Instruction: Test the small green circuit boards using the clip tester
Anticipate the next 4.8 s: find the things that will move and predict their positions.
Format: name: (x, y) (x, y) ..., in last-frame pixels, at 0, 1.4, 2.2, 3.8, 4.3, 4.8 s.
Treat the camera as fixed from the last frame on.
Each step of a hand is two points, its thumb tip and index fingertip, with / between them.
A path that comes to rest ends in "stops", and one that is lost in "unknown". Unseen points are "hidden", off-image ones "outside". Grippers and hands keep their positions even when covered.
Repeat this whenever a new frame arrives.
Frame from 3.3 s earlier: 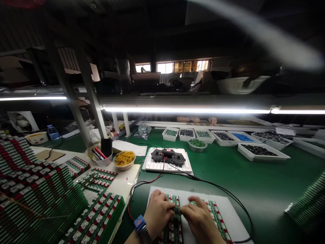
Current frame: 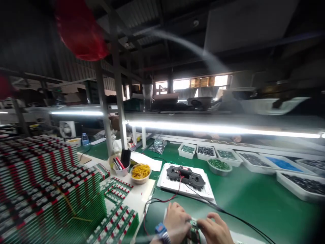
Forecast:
clip tester with small green board and wires: (194, 225) (194, 229) (193, 230) (193, 227) (185, 224) (184, 225)
left hand: (191, 223)/(193, 222) (190, 229)/(191, 227) (190, 229)/(194, 226) (187, 228)/(190, 223) (178, 226)/(183, 220) (179, 225)/(183, 223)
right hand: (203, 226)/(198, 226) (206, 233)/(199, 235) (200, 232)/(197, 226) unknown

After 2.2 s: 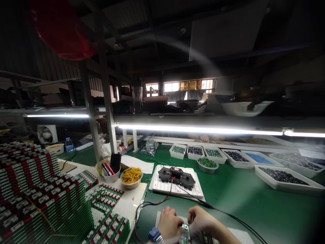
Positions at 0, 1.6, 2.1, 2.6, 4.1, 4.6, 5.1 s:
clip tester with small green board and wires: (185, 229) (185, 227) (177, 224) (177, 226) (177, 230) (178, 232) (177, 233)
left hand: (182, 229)/(185, 225) (179, 228)/(182, 223) (171, 227)/(175, 221) (172, 226)/(175, 224) (171, 236)/(176, 228) stops

